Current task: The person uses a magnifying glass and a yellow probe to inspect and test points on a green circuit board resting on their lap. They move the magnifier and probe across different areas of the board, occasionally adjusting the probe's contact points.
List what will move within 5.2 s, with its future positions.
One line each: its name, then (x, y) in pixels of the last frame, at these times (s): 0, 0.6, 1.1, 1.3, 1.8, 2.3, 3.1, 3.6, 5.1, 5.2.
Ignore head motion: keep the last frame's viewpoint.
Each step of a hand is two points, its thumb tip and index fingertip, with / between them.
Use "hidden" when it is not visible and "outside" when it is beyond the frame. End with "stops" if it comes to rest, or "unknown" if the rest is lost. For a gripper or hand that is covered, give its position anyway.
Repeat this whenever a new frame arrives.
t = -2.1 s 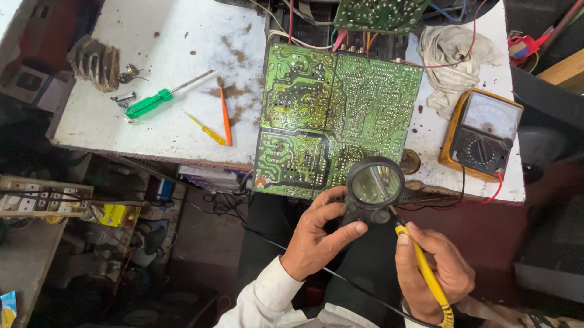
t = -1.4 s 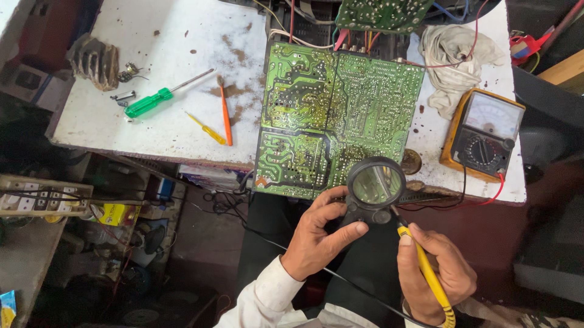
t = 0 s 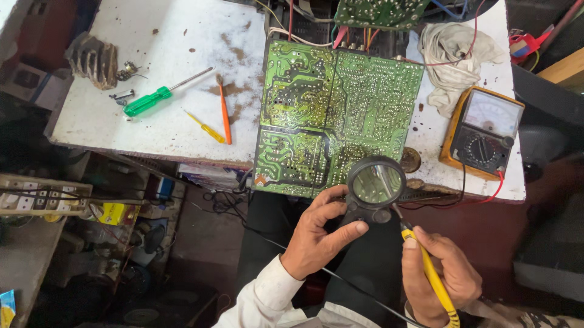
yellow-handled soldering iron probe: (422, 253) (420, 252) (421, 252) (419, 253) (419, 251) (420, 251) (421, 250) (422, 251) (410, 252) (410, 252)
right hand: (413, 237)/(422, 231) (410, 233)/(418, 227) (411, 235)/(418, 227) (409, 235)/(416, 228) (410, 233)/(417, 226) (411, 233)/(419, 227) (410, 231)/(418, 225) (412, 233)/(420, 227) (395, 234)/(404, 225) (396, 234)/(404, 226)

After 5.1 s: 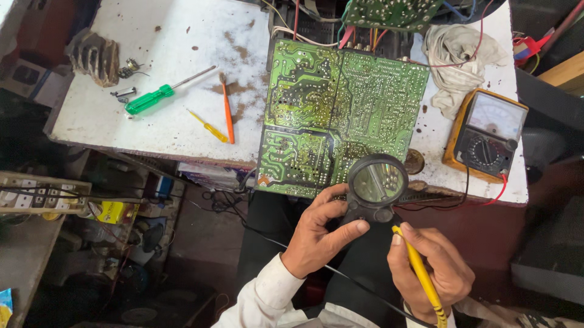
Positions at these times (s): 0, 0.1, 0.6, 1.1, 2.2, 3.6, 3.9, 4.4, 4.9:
right hand: (397, 233)/(406, 224) (397, 234)/(406, 225) (401, 236)/(409, 226) (401, 237)/(409, 227) (398, 236)/(407, 226) (397, 237)/(405, 228) (398, 239)/(407, 230) (403, 239)/(411, 232) (411, 237)/(418, 229)

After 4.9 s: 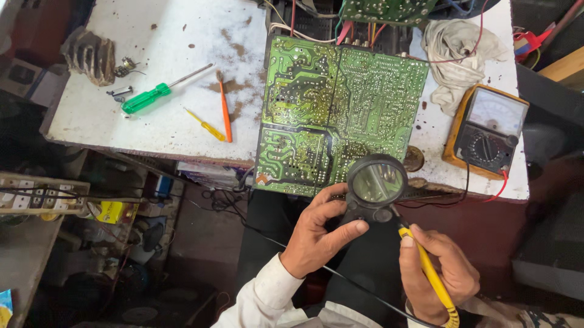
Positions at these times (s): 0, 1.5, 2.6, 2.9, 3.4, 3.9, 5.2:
right hand: (411, 236)/(418, 227) (404, 232)/(411, 223) (410, 233)/(417, 224) (405, 233)/(411, 223) (399, 232)/(408, 221) (398, 231)/(407, 222) (412, 230)/(418, 224)

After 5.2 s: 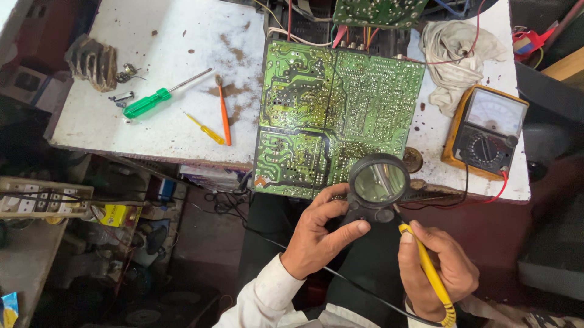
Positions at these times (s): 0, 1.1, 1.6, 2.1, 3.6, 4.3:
black magnifying glass: (377, 187) (376, 186) (376, 187) (376, 186) (365, 179) (366, 178)
yellow-handled soldering iron probe: (421, 250) (424, 247) (423, 248) (422, 249) (435, 245) (424, 234)
left hand: (366, 230)/(363, 210) (365, 229)/(361, 208) (365, 229)/(362, 209) (364, 229)/(362, 209) (355, 220)/(355, 208) (354, 220)/(354, 206)
right hand: (411, 231)/(417, 225) (414, 232)/(420, 222) (413, 231)/(417, 226) (412, 232)/(420, 225) (424, 235)/(433, 221) (409, 219)/(413, 209)

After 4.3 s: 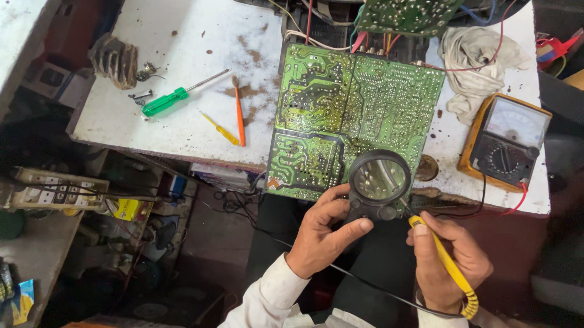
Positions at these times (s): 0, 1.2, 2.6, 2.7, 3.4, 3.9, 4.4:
yellow-handled soldering iron probe: (436, 242) (437, 243) (447, 239) (445, 236) (485, 255) (480, 249) (476, 246)
right hand: (421, 227)/(426, 217) (420, 227)/(425, 218) (434, 220)/(437, 212) (433, 218)/(435, 210) (480, 239)/(479, 236) (474, 230)/(476, 225) (469, 228)/(471, 222)

